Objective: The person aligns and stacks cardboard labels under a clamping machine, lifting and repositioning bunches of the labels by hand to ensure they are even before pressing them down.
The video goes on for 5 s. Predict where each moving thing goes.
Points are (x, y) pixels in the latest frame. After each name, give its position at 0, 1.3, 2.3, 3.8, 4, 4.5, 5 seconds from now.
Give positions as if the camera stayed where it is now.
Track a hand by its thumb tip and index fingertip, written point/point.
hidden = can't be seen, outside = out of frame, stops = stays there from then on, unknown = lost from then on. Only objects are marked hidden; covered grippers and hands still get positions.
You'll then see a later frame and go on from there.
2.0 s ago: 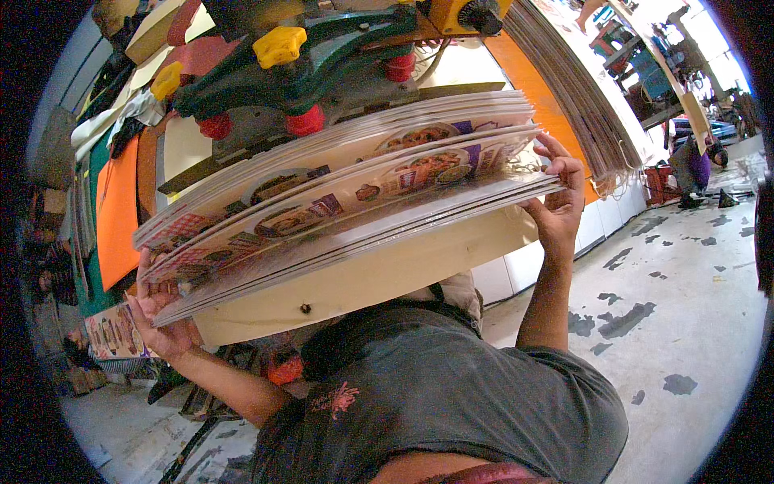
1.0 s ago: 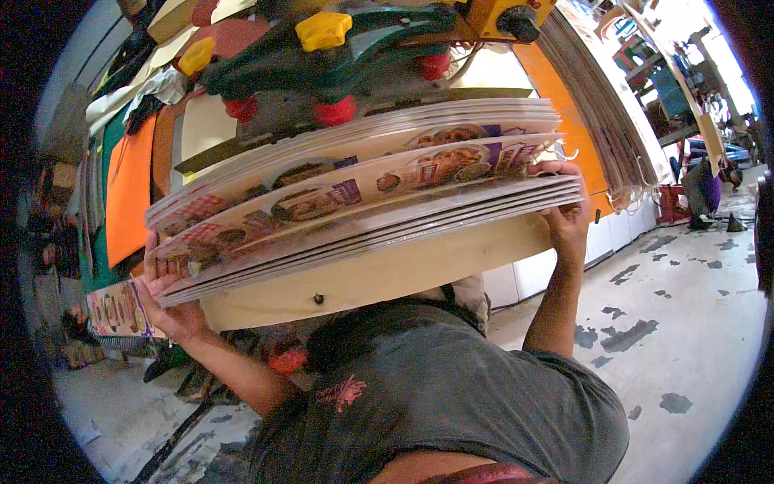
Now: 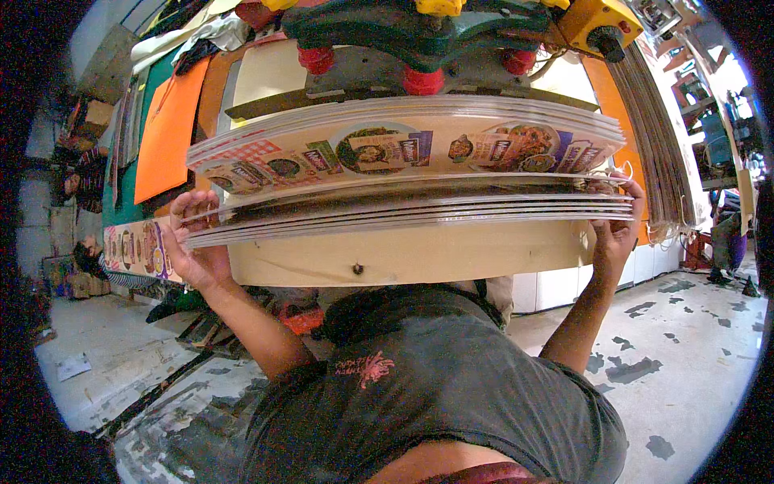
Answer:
bunch of printed cardboard labels: (409, 203) (405, 170) (415, 165) (422, 169) (415, 170) (400, 167) (398, 167)
left hand: (160, 229)/(184, 195) (188, 249)/(183, 212) (211, 205)/(203, 198) (211, 207)/(208, 193) (215, 206)/(214, 192) (240, 203)/(233, 186) (241, 203)/(231, 190)
right hand: (592, 211)/(621, 176) (605, 195)/(613, 174) (598, 182)/(603, 169) (588, 183)/(589, 167) (599, 181)/(594, 168) (594, 178)/(592, 163) (593, 175)/(590, 158)

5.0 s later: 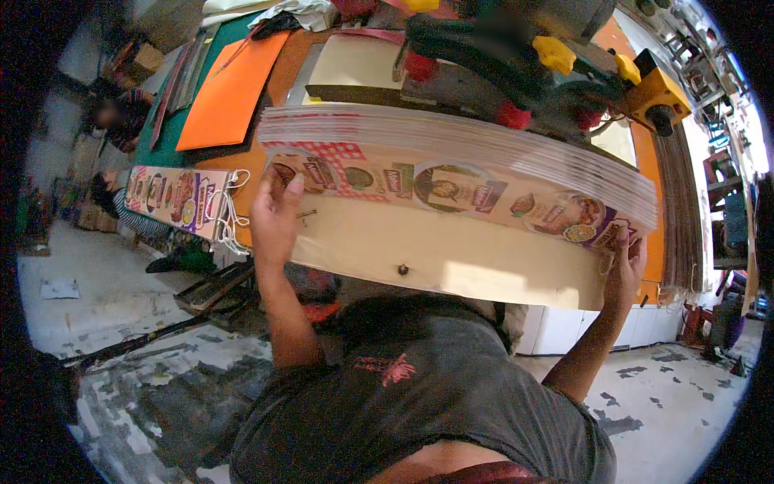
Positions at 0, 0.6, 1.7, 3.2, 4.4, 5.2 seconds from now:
left hand: (299, 177)/(288, 162) (253, 127)/(276, 120) (264, 120)/(279, 116) (253, 132)/(274, 124) (287, 164)/(285, 150) (194, 242)/(202, 234)
right hand: (622, 231)/(622, 216) (623, 227)/(620, 214) (621, 227)/(617, 213) (619, 229)/(623, 219) (631, 229)/(629, 220) (676, 240)/(683, 237)

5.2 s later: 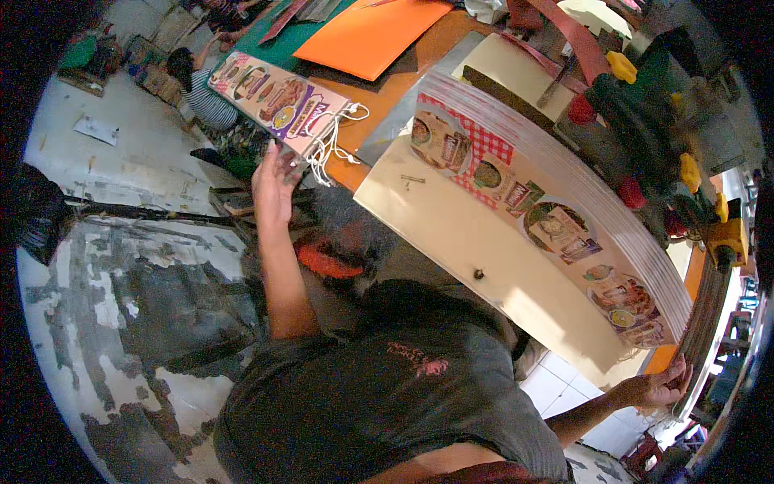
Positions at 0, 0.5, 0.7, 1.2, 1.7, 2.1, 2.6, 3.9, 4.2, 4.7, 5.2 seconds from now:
bunch of printed cardboard labels with white strings: (276, 100) (276, 100) (275, 101) (271, 104) (271, 112) (312, 142) (375, 179) (540, 265) (569, 284) (590, 292) (594, 307)
left hand: (270, 147)/(279, 144) (263, 148)/(284, 148) (271, 141)/(287, 142) (278, 145)/(287, 142) (272, 152)/(287, 143) (327, 208)/(336, 171) (322, 193)/(351, 170) (368, 173)/(364, 153) (336, 150)/(348, 132) (317, 101)/(350, 106) (321, 105)/(346, 103)
right hand: (683, 362)/(688, 363) (688, 355)/(691, 352) (688, 357)/(690, 352) (686, 357)/(688, 350) (610, 368)/(629, 335) (456, 303)/(440, 221) (452, 238)/(449, 216) (633, 366)/(658, 347) (639, 383)/(664, 346) (641, 368)/(662, 342) (637, 379)/(658, 371)

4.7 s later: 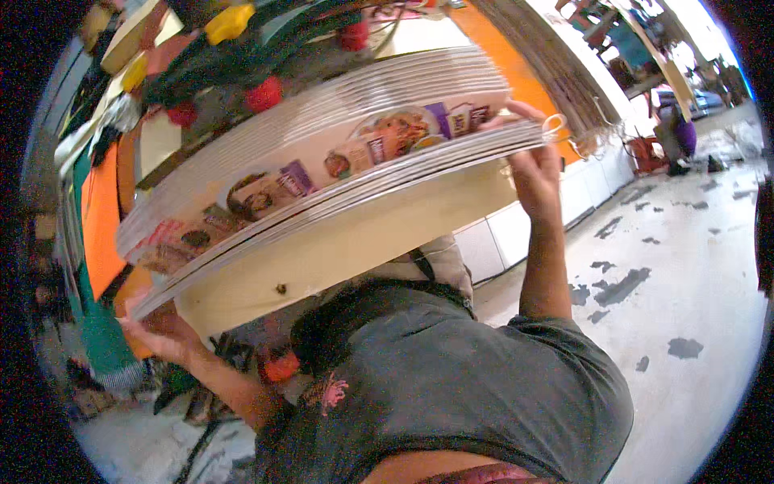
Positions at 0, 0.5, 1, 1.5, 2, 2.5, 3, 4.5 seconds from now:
bunch of printed cardboard labels with white strings: (333, 200) (351, 200) (333, 195) (301, 210) (287, 229) (290, 234) (297, 232) (308, 239)
left hand: (122, 320)/(136, 296) (126, 319)/(134, 295) (122, 307)/(131, 277) (126, 307)/(138, 276) (122, 321)/(139, 280) (125, 314)/(142, 274) stops
right hand: (513, 149)/(508, 105) (527, 158)/(542, 124) (544, 169)/(555, 146) (405, 218)/(396, 183) (406, 213)/(411, 194) (406, 219)/(416, 203) (406, 225)/(417, 212) (404, 238)/(387, 218)

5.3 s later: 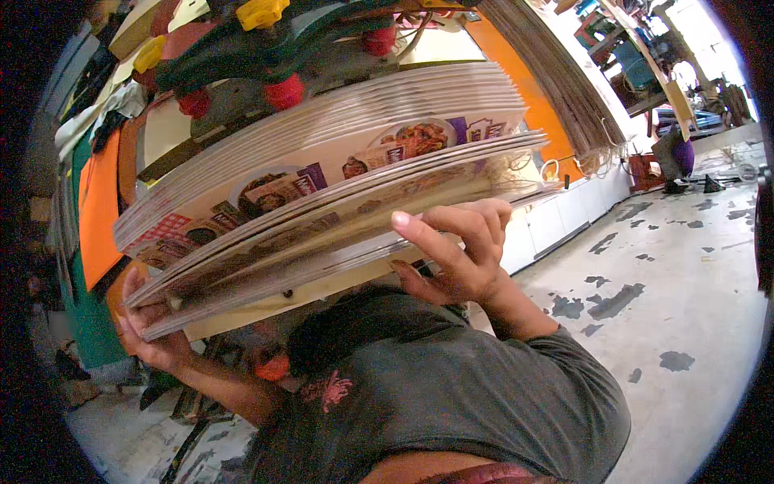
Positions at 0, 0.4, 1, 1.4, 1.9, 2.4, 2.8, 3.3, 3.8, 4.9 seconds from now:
bunch of printed cardboard labels with white strings: (339, 224) (330, 234) (324, 239) (326, 240) (324, 234) (336, 234) (331, 236) (326, 248) (319, 253) (315, 259)
left hand: (118, 317)/(132, 271) (119, 320)/(131, 274) (120, 320)/(133, 275) (120, 318)/(134, 274) (118, 319)/(133, 271) (120, 315)/(130, 269) (122, 321)/(125, 263) (119, 333)/(127, 266) (130, 326)/(130, 268) (136, 324)/(135, 270)
right hand: (399, 265)/(396, 230) (384, 269)/(403, 189) (390, 256)/(399, 191) (396, 260)/(408, 223) (397, 259)/(399, 223) (398, 268)/(407, 238) (404, 271)/(399, 235) (437, 247)/(424, 221) (427, 249)/(422, 221) (366, 285)/(329, 253)

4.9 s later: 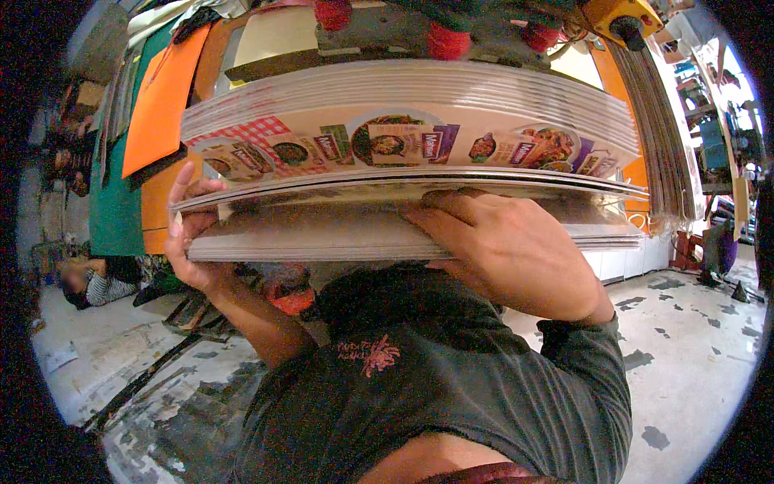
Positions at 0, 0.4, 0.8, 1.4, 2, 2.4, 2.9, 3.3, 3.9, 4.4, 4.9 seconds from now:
bunch of printed cardboard labels with white strings: (409, 218) (410, 212) (408, 211) (415, 204) (411, 191) (415, 191) (413, 203) (411, 205) (414, 205) (414, 204) (427, 209)
left hand: (172, 225)/(189, 168) (173, 224)/(188, 166) (172, 221)/(191, 164) (175, 217)/(193, 161) (172, 212)/(187, 160) (177, 209)/(194, 160) (171, 215)/(191, 162) (173, 216)/(191, 165) (164, 216)/(191, 165) (163, 213)/(193, 163) (159, 209)/(191, 165)
right hand: (454, 261)/(428, 217) (462, 237)/(454, 218) (464, 254)/(447, 212) (468, 272)/(477, 248) (384, 347)/(413, 330) (374, 317)/(381, 305) (468, 267)/(486, 173) (481, 249)/(484, 169) (473, 242)/(485, 176) (478, 236)/(475, 162) (479, 227)/(468, 183)

